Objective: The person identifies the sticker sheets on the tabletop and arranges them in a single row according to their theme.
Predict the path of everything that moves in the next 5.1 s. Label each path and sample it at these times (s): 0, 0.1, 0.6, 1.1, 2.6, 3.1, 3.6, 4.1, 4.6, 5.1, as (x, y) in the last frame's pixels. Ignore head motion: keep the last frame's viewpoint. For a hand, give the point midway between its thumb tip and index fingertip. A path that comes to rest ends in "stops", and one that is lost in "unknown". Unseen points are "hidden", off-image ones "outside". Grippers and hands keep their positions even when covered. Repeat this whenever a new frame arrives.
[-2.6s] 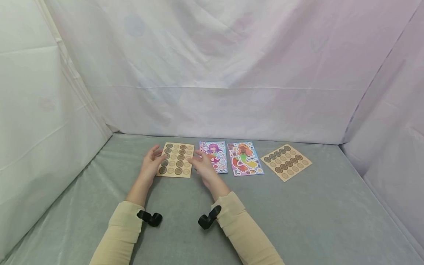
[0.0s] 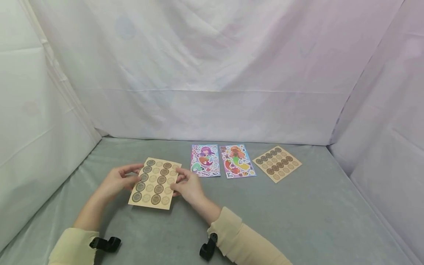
tan sheet of round stickers: (155, 183) (154, 185) (150, 191) (149, 197) (147, 205) stops
left hand: (141, 172) (140, 174) (136, 178) (134, 185) (135, 191) (136, 191) (136, 191) (137, 190) (135, 188) (133, 179)
right hand: (172, 180) (171, 181) (166, 186) (163, 191) (162, 199) (163, 198) unknown

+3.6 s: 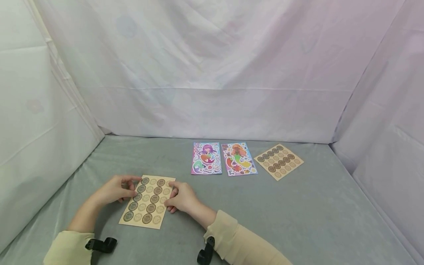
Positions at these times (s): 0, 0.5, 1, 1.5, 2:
left hand: (139, 187) (139, 187) (137, 185) (135, 176) (134, 168)

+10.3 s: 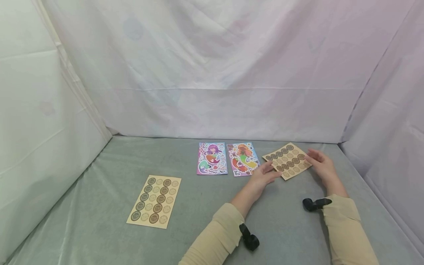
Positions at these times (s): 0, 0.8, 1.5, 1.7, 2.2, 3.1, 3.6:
tan sheet of round stickers: (288, 161) (289, 163) (282, 162) (282, 162) (281, 160) (280, 153) (276, 153)
left hand: (279, 168) (273, 168) (269, 166) (268, 165) (267, 162) (260, 156) (253, 156)
right hand: (311, 152) (313, 154) (307, 153) (305, 153) (303, 154) (302, 147) (298, 143)

